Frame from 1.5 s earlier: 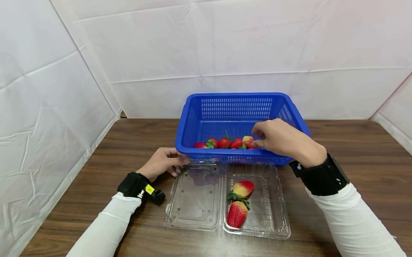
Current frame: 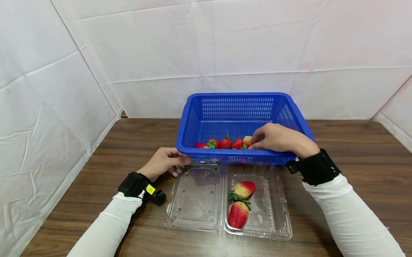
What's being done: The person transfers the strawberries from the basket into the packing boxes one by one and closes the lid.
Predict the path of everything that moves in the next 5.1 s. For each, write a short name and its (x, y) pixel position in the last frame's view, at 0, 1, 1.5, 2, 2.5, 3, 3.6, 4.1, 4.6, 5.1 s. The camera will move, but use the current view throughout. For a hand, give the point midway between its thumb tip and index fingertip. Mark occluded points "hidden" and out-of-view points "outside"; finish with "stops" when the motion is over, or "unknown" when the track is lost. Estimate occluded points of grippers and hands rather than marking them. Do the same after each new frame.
red strawberry with broad light-green leaves: hidden hidden hidden (254, 148) (255, 145) (256, 143) (258, 142) (257, 140) (258, 141) (256, 145)
right hand: (251, 146) (249, 147) (250, 146) (253, 148) (253, 147) (254, 145) (255, 142) (255, 139) (253, 143) (250, 149)

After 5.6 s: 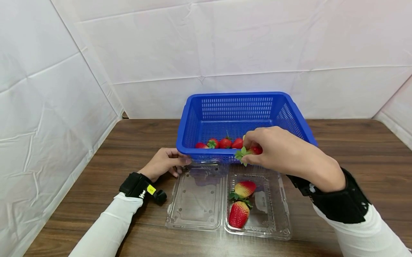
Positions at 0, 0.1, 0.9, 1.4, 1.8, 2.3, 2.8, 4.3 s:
red strawberry with broad light-green leaves: (252, 152) (250, 154) (241, 169) (238, 175) (237, 178) (237, 181) stops
plump half-yellow, half-red strawberry: (245, 189) (245, 189) (245, 189) (245, 189) (245, 189) (245, 189) (248, 195) (251, 197)
large red strawberry with yellow shoulder: (239, 213) (239, 213) (239, 213) (239, 213) (239, 213) (239, 213) (241, 216) (244, 220)
right hand: (246, 157) (245, 159) (238, 174) (236, 179) (237, 182) stops

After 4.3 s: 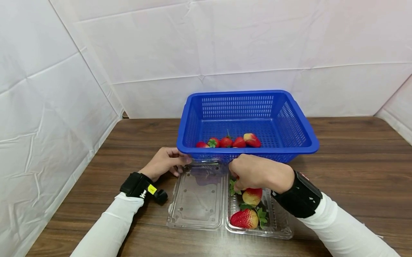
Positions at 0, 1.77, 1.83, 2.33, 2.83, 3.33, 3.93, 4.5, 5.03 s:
right hand: (238, 184) (229, 176) (228, 174) (229, 162) (233, 149) (237, 144) (235, 143) stops

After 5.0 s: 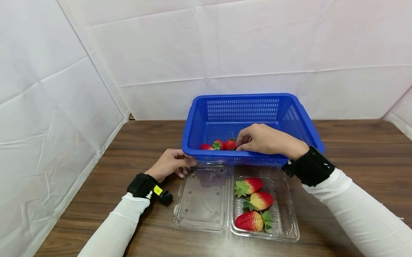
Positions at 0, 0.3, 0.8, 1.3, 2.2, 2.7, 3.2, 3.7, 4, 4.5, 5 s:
slender red-yellow strawberry with dark leaves: hidden hidden hidden hidden hidden (240, 148) (241, 144) (243, 142) (246, 140) (253, 141) (260, 143)
right hand: (239, 149) (238, 149) (237, 150) (237, 151) (238, 151) (237, 149) (238, 143) (239, 141) (243, 140) (250, 141) (257, 142)

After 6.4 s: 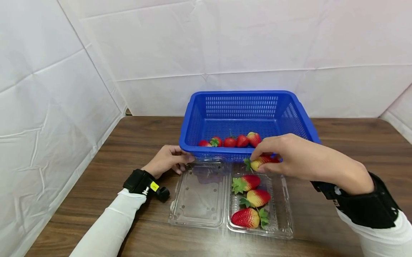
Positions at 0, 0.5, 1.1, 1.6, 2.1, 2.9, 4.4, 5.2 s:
slender red-yellow strawberry with dark leaves: (261, 164) (261, 175) (260, 182) (259, 184) (260, 185) stops
right hand: (256, 166) (256, 177) (255, 183) (255, 185) (256, 185) (255, 184) (248, 153) (252, 144)

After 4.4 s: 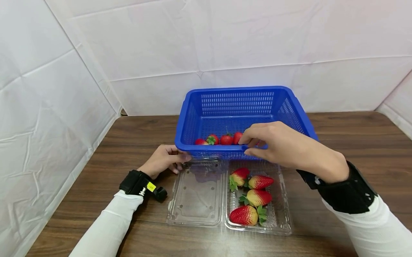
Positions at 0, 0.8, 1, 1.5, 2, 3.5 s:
right hand: (244, 150) (248, 141) (249, 141) (247, 141) (246, 140) (246, 131)

